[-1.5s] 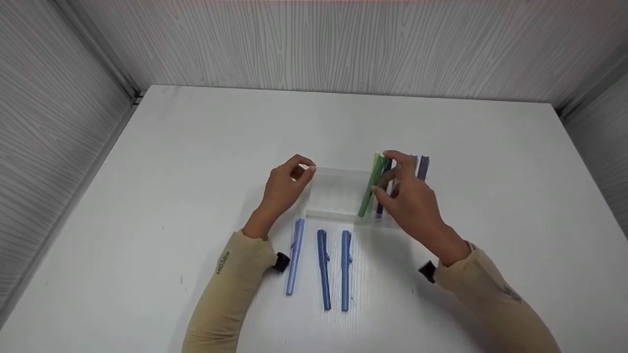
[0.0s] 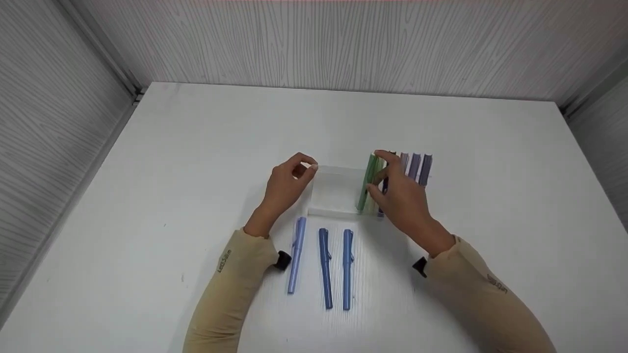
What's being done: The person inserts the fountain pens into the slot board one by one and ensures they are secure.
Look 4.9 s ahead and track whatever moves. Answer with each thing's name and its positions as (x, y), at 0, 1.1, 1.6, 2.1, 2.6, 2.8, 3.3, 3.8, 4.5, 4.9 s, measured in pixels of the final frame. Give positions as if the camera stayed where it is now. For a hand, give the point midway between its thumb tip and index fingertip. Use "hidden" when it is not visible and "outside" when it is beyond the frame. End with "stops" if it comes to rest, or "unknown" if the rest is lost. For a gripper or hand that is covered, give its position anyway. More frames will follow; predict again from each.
right hand: (367, 165) (359, 188) (352, 212) (348, 225) (347, 237) (346, 240) (346, 242) (345, 242) (347, 238) (349, 231)

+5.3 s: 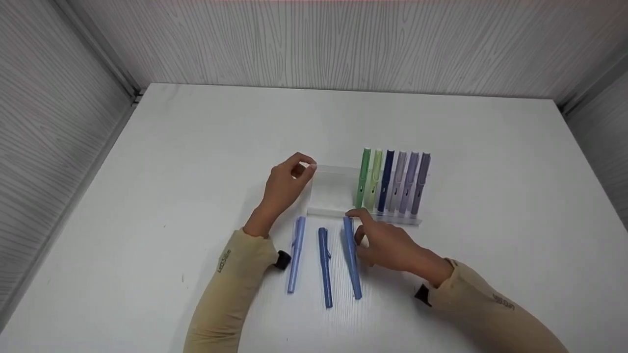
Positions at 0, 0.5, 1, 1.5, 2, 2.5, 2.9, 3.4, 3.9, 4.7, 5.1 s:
medium blue fountain pen: (352, 258) (355, 246) (358, 240) (357, 223) (357, 205) (359, 193) (359, 186) (358, 183) (354, 183) (353, 181) (351, 178)
right hand: (346, 228) (352, 215) (352, 209) (355, 197) (356, 184) (360, 175) (361, 168) (359, 166) (354, 166) (351, 163) (356, 160)

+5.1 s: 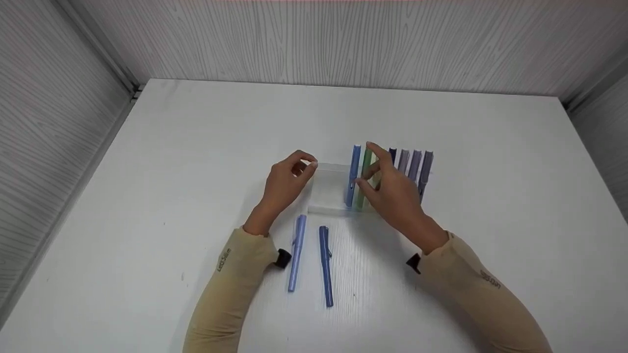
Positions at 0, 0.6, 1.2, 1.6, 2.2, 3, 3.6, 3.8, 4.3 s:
right hand: (357, 158) (349, 173) (334, 205) (328, 221) (324, 234) (321, 237) (321, 237) (321, 238) (323, 234)

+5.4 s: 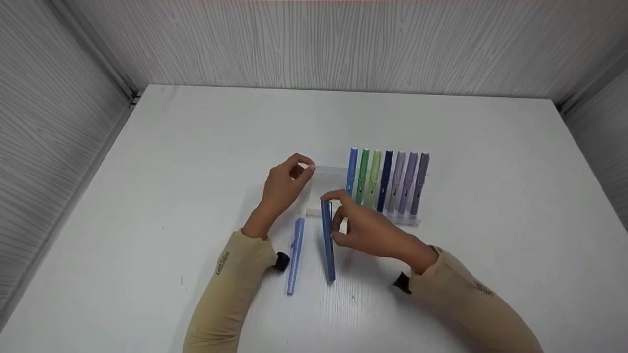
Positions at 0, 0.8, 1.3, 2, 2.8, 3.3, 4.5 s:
dark blue fountain pen: (329, 240) (329, 210) (336, 193) (340, 184) (340, 182) (340, 181) (339, 177)
right hand: (322, 212) (328, 189) (334, 176) (337, 170) stops

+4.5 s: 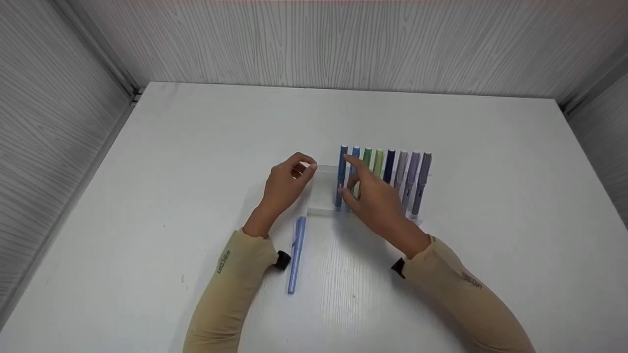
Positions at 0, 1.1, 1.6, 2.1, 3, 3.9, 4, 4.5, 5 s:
light periwinkle fountain pen: (296, 255) (296, 255) (296, 255) (296, 255) (296, 255) (303, 259) (303, 260) (307, 258) (309, 259)
right hand: (338, 168) (317, 199) (305, 217) (298, 227) (294, 227) (296, 230) stops

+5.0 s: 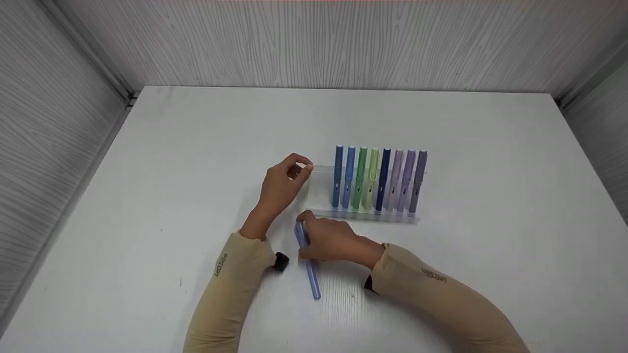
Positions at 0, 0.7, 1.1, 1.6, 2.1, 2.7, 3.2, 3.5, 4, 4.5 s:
light periwinkle fountain pen: (307, 260) (309, 254) (313, 237) (325, 208) (334, 187) (335, 175) (329, 176) stops
right hand: (295, 232) (297, 226) (303, 209) (320, 180) (332, 164) (334, 154) (328, 156) (326, 158) stops

